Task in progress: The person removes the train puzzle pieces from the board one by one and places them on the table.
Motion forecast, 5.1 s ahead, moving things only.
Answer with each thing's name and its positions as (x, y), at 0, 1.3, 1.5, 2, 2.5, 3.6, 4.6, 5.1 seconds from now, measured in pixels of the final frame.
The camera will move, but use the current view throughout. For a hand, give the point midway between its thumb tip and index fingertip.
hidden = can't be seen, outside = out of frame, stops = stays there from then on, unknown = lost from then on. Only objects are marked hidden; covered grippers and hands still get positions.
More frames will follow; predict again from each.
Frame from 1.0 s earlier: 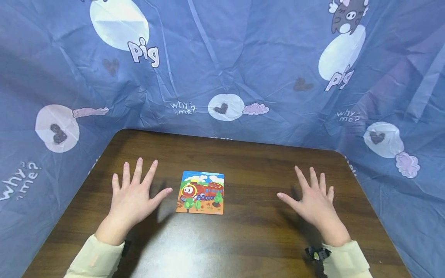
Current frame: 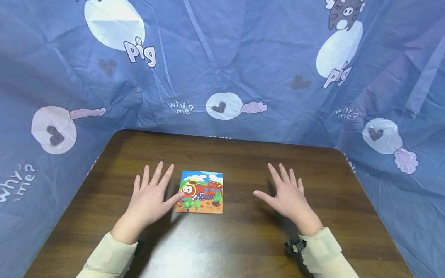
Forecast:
left hand: (178, 177) (203, 187) unknown

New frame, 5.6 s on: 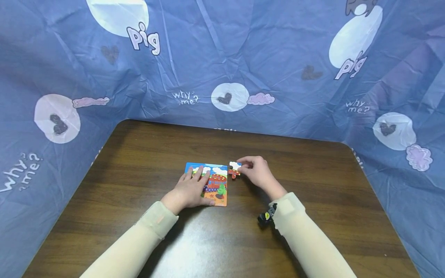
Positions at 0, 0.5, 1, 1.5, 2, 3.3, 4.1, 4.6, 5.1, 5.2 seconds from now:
puzzle corner piece with cloud and red train roof: (235, 169) (252, 172) (269, 176) (284, 181) stops
right hand: (235, 165) (251, 168) (268, 172) (281, 176) (281, 177) (273, 171) (221, 172) (210, 173) stops

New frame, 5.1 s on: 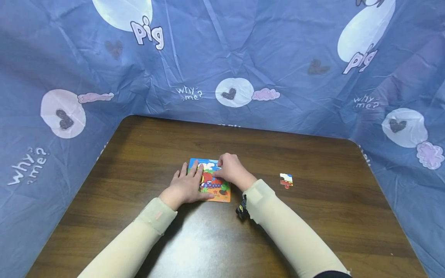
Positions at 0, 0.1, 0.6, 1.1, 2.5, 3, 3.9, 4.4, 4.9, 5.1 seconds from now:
puzzle edge piece with blue sky and clouds: (211, 166) (211, 166) (211, 166) (211, 165) (237, 160) (261, 161) (267, 175) stops
right hand: (214, 170) (214, 170) (214, 169) (213, 168) (240, 159) (263, 161) (269, 174) (266, 174) stops

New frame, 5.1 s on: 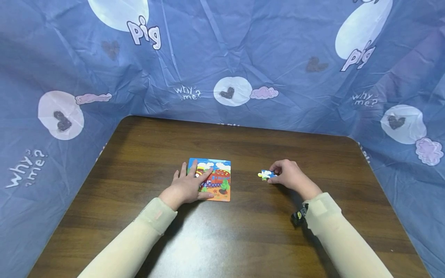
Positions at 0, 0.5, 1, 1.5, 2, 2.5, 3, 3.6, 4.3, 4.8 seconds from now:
right hand: (265, 175) (262, 171) (235, 164) (203, 167) (199, 170) stops

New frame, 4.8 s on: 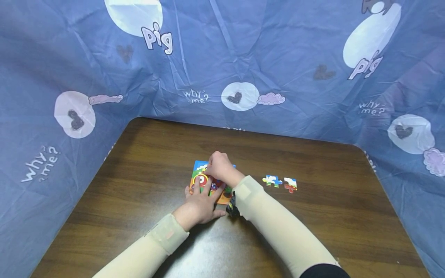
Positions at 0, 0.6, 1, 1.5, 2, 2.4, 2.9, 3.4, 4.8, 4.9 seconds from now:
puzzle corner piece with cloud and green hill: (202, 168) (202, 168) (203, 166) (220, 163) (240, 166) (248, 172) (249, 176) (249, 177) hidden hidden
right hand: (205, 170) (204, 164) (205, 161) (221, 158) (239, 161) (248, 166) (250, 171) (249, 172) (225, 178) (225, 179)

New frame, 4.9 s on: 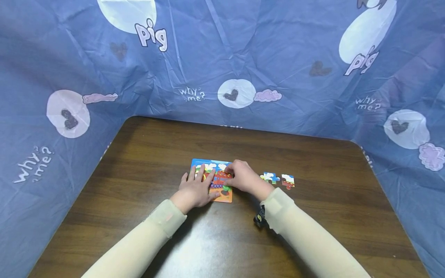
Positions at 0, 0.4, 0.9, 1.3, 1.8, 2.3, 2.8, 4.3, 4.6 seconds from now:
puzzle edge piece with red carriage and green cactus: (224, 181) (225, 181) (224, 179) (224, 178) (228, 179) (248, 181) (270, 187) (289, 198) (289, 198)
right hand: (222, 177) (224, 178) (224, 176) (225, 175) (229, 173) (250, 175) (271, 181) (289, 192) (288, 192)

